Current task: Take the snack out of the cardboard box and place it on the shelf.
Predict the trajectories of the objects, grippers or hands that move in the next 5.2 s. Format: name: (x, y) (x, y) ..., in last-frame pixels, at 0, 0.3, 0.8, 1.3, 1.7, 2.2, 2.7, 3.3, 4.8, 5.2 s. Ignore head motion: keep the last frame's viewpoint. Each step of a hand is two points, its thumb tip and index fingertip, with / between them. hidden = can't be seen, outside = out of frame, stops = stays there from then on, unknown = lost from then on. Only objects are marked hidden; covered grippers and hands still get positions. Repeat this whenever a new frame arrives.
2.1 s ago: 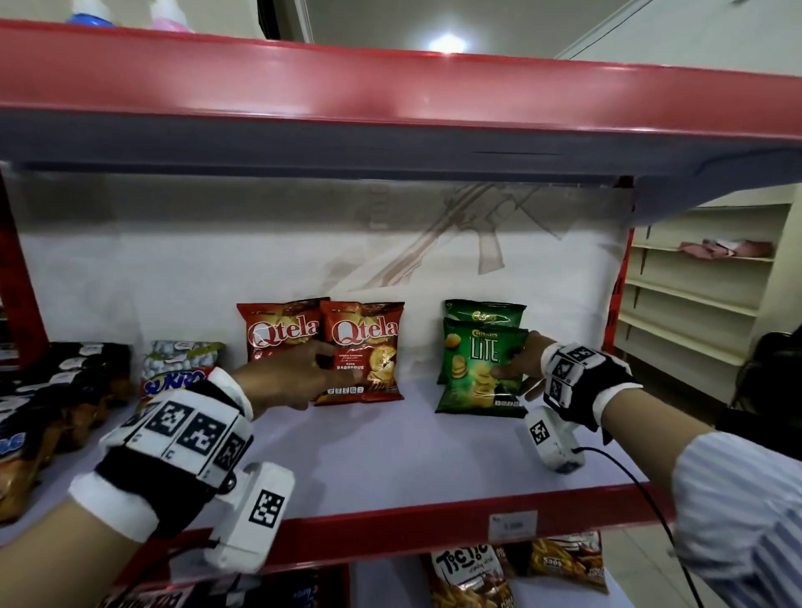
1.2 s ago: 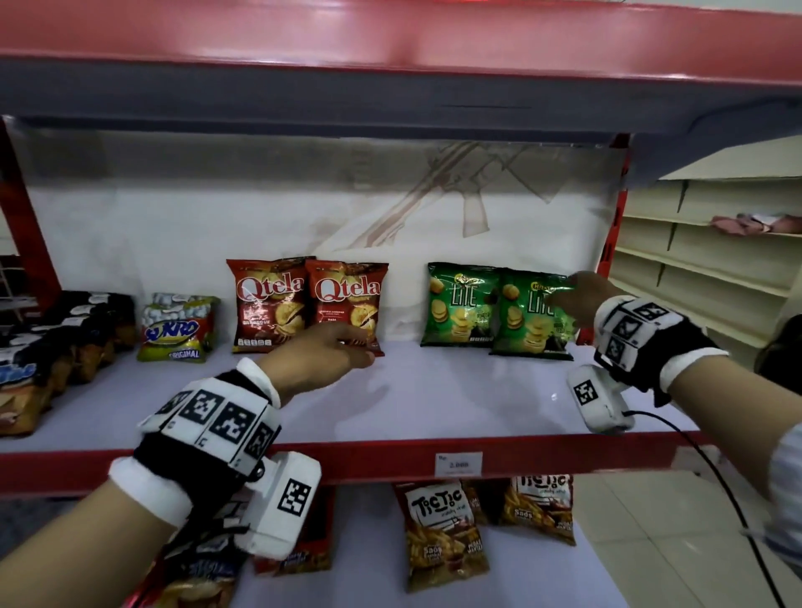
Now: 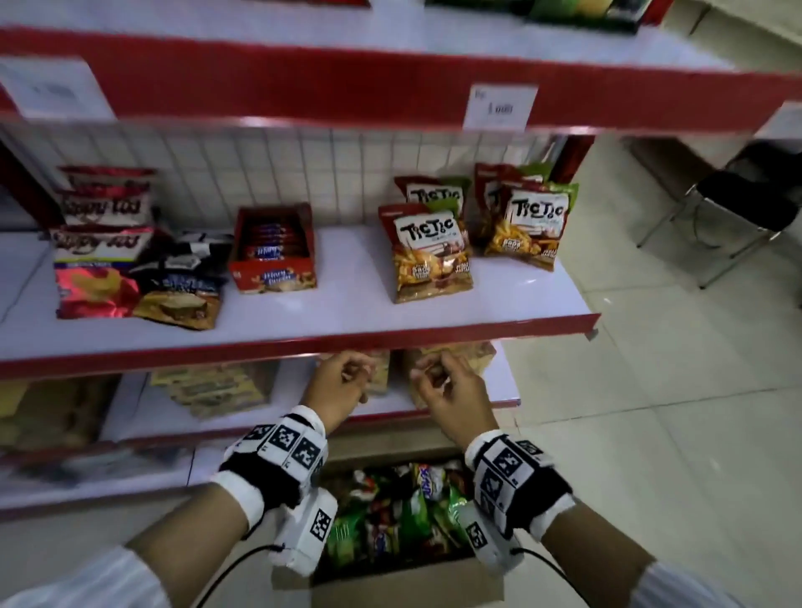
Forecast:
green Chitato Lite bag: (346, 537) (346, 537) (342, 540) (338, 528) (314, 510) (317, 503) (315, 509) (303, 506) (338, 518) (353, 516)
yellow Sukro peanut packet: (380, 537) (380, 537) (380, 537) (380, 537) (377, 543) (356, 515) (341, 490) (326, 488) (354, 476) (373, 463)
left hand: (364, 367)/(374, 364) (358, 431)/(365, 428) (341, 462)/(346, 463) (342, 500)/(345, 495) (311, 489)/(316, 480) (318, 478)/(322, 474) (331, 488)/(334, 468) (319, 488)/(321, 468) (356, 472)/(355, 447) (373, 465)/(371, 437)
right hand: (415, 369)/(419, 369) (405, 438)/(403, 430) (351, 519)/(350, 505) (355, 487)/(350, 473) (369, 538)/(369, 519) (360, 506)/(352, 492) (350, 485)/(349, 471) (347, 521)/(341, 504) (385, 491)/(403, 453) (399, 495)/(414, 475)

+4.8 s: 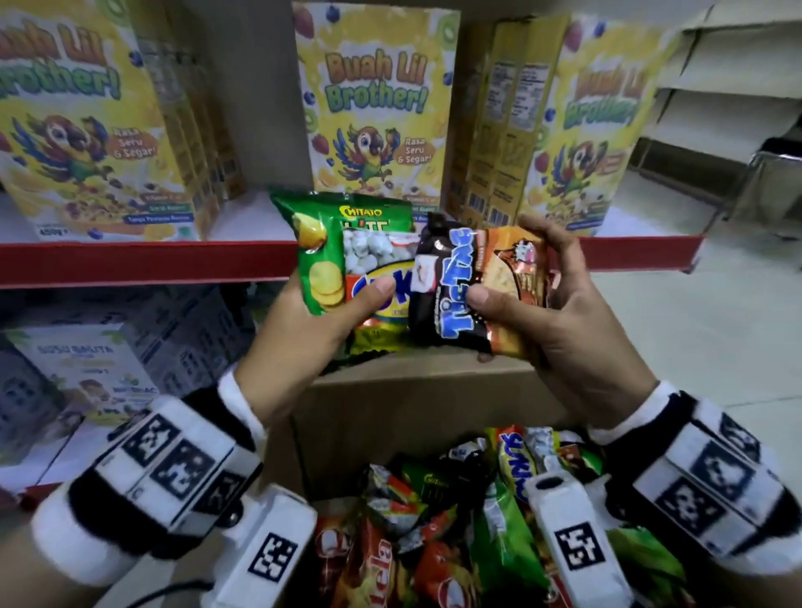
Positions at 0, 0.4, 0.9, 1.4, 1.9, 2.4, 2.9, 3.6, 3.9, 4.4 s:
green Chitato Lite bag: (332, 266) (373, 212) (387, 244) (369, 247) (384, 245) (381, 232) (338, 129) hidden hidden hidden
yellow Sukro peanut packet: (382, 288) (441, 228) (445, 256) (444, 281) (417, 306) (428, 265) (379, 147) hidden hidden hidden
black Tic Tac snack packet: (481, 286) (511, 276) (515, 272) (557, 266) (489, 332) (502, 295) (467, 190) hidden hidden hidden
left hand: (388, 279)/(381, 253) (434, 240)/(420, 217) (451, 263)/(430, 232) (421, 288)/(415, 254) (404, 265)/(415, 257) (436, 265)/(412, 225) (390, 165)/(385, 155) unknown
right hand: (475, 304)/(511, 221) (530, 282)/(555, 254) (524, 272)/(534, 231) (585, 231)/(562, 204) (491, 303)/(486, 262) (510, 261)/(519, 201) (461, 117)/(470, 112) unknown

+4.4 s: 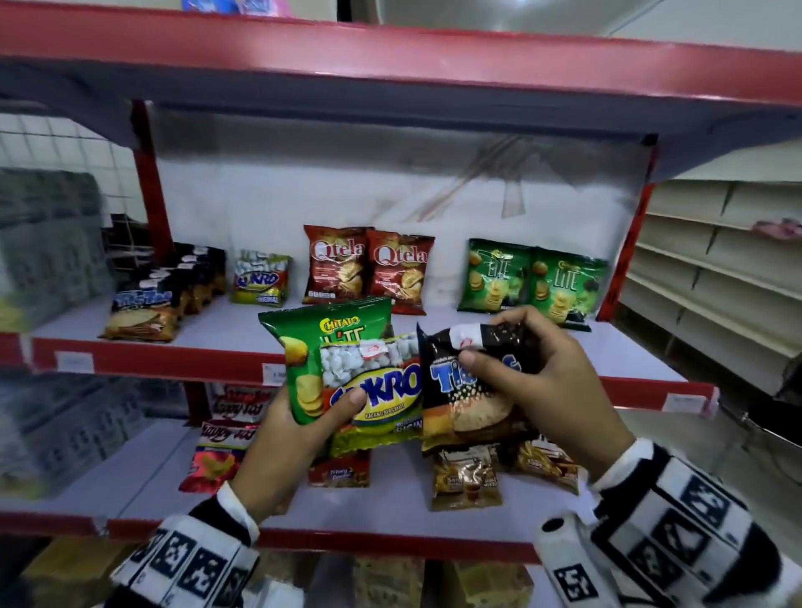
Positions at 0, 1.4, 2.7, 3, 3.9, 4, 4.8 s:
green Chitato Lite bag: (320, 351) (46, 227) (347, 272) (524, 273) (575, 300) (576, 302) (540, 317)
yellow Sukro peanut packet: (373, 392) (166, 228) (251, 288) stops
black Tic Tac snack packet: (476, 382) (151, 318) (151, 318) (151, 318) (151, 318) (151, 318) hidden
left hand: (356, 403)/(352, 380) (49, 239)/(60, 232) (323, 284)/(327, 261) (426, 334)/(412, 319) (415, 336)/(400, 320) (414, 338)/(399, 323) (391, 468)/(384, 470)
right hand: (466, 364)/(489, 345) (183, 220)/(180, 200) (363, 272)/(372, 252) (535, 275)/(548, 261) (597, 297)/(611, 295) (605, 289)/(616, 286) (471, 454)/(470, 453)

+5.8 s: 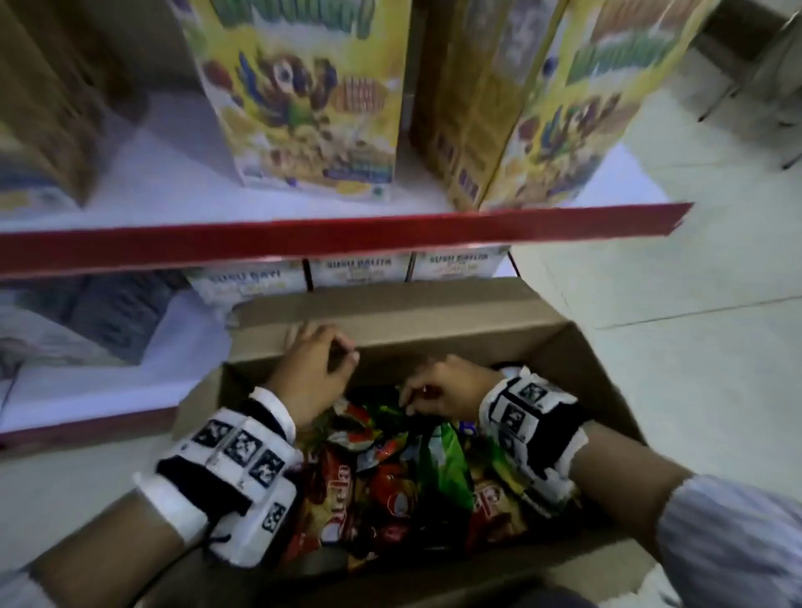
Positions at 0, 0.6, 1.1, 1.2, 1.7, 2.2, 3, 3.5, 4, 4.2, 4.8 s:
green Chitato Lite bag: (445, 466) (445, 466) (422, 440) (401, 420) (371, 348) (346, 352) (321, 335) (305, 349) (296, 368) (293, 364) (237, 345)
yellow Sukro peanut packet: (469, 432) (469, 432) (469, 432) (469, 432) (469, 432) (469, 432) (469, 432) (460, 385) (368, 417) (362, 411) (305, 386)
left hand: (356, 352)/(351, 350) (330, 356)/(324, 353) (355, 391)/(347, 359) (364, 416)/(364, 353) (335, 397)/(333, 336) (297, 367)/(308, 325) (287, 343)/(277, 328) (282, 352)/(271, 333) (309, 396)/(303, 330) (337, 434)/(296, 326) (275, 388)/(234, 335)
right hand: (410, 405)/(399, 402) (429, 416)/(418, 422) (426, 410)/(420, 410) (419, 386)/(419, 391) (395, 353)/(378, 314) (378, 315)/(383, 211) (426, 394)/(447, 382) (465, 384)/(466, 376) (360, 390)/(352, 325) (338, 383)/(351, 322) (436, 406)/(440, 373)

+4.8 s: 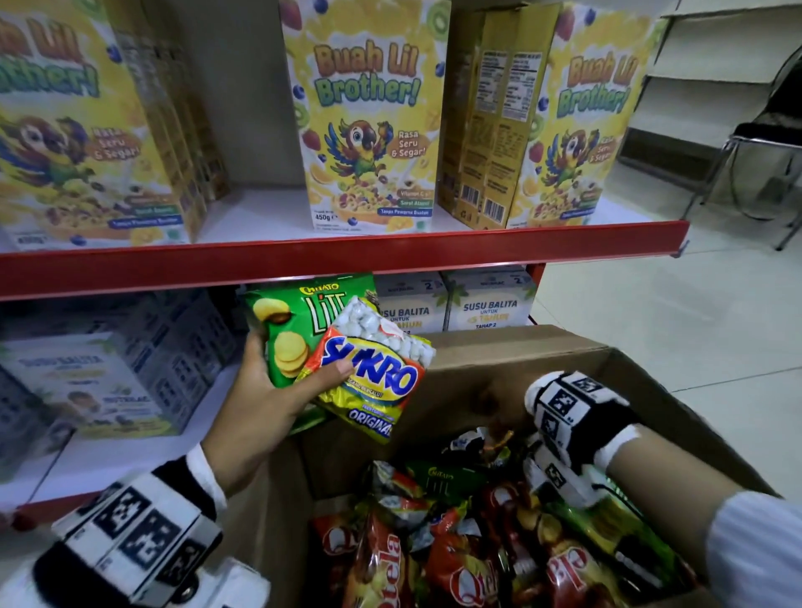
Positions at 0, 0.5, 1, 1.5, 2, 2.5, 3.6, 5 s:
green Chitato Lite bag: (307, 336) (299, 332) (280, 324) (280, 308) (294, 297) (303, 316) outside hidden
yellow Sukro peanut packet: (368, 367) (367, 357) (357, 324) (320, 298) (339, 313) (335, 329) outside hidden
black Tic Tac snack packet: (479, 446) (456, 444) (500, 307) (385, 294) (411, 294) (398, 303) outside hidden
left hand: (341, 370)/(308, 318) (337, 362)/(314, 315) (326, 331)/(319, 302) (326, 323)/(318, 287) (361, 342)/(335, 286) (343, 329)/(346, 299) outside unknown
right hand: (491, 445)/(489, 416) (477, 445)/(481, 436) (511, 293)/(495, 279) (413, 313)/(417, 285) (431, 305)/(423, 249) (442, 301)/(422, 271) outside unknown

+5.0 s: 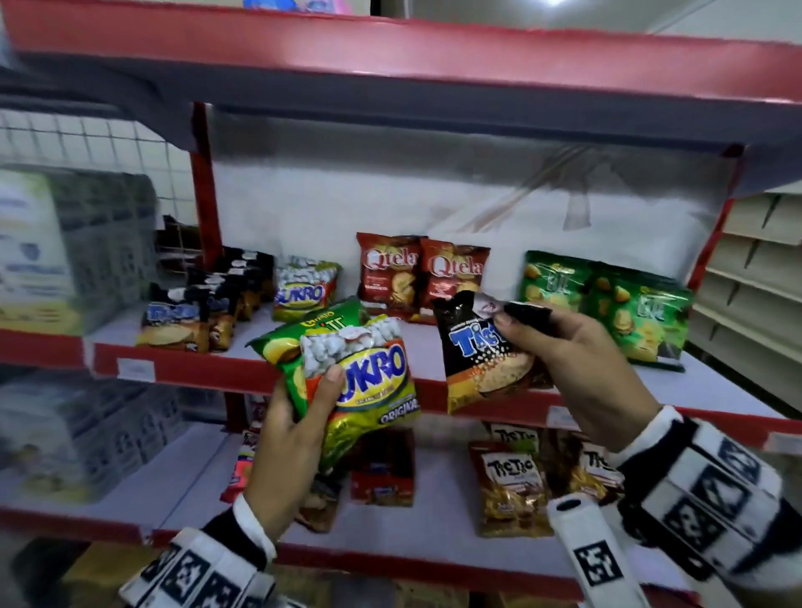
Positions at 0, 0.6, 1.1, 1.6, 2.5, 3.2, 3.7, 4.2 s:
green Chitato Lite bag: (298, 357) outside outside (116, 236) (142, 247) (550, 299) (559, 303) (558, 314)
yellow Sukro peanut packet: (361, 380) (87, 299) (87, 292) (214, 272) (295, 303) stops
black Tic Tac snack packet: (489, 351) (184, 299) (158, 316) (160, 328) (160, 328) hidden hidden hidden
left hand: (330, 380)/(332, 350) (17, 286)/(39, 273) (10, 278)/(27, 271) (134, 259)/(125, 231) (133, 256)/(129, 234) (497, 328)/(486, 319) (489, 349)/(477, 335) (488, 350)/(479, 338)
right hand: (497, 321)/(490, 318) (210, 304)/(221, 294) (173, 322)/(200, 303) (189, 235)/(194, 204) (315, 253)/(329, 242) (579, 278)/(597, 252) (576, 285)/(599, 291) (589, 279)/(604, 267)

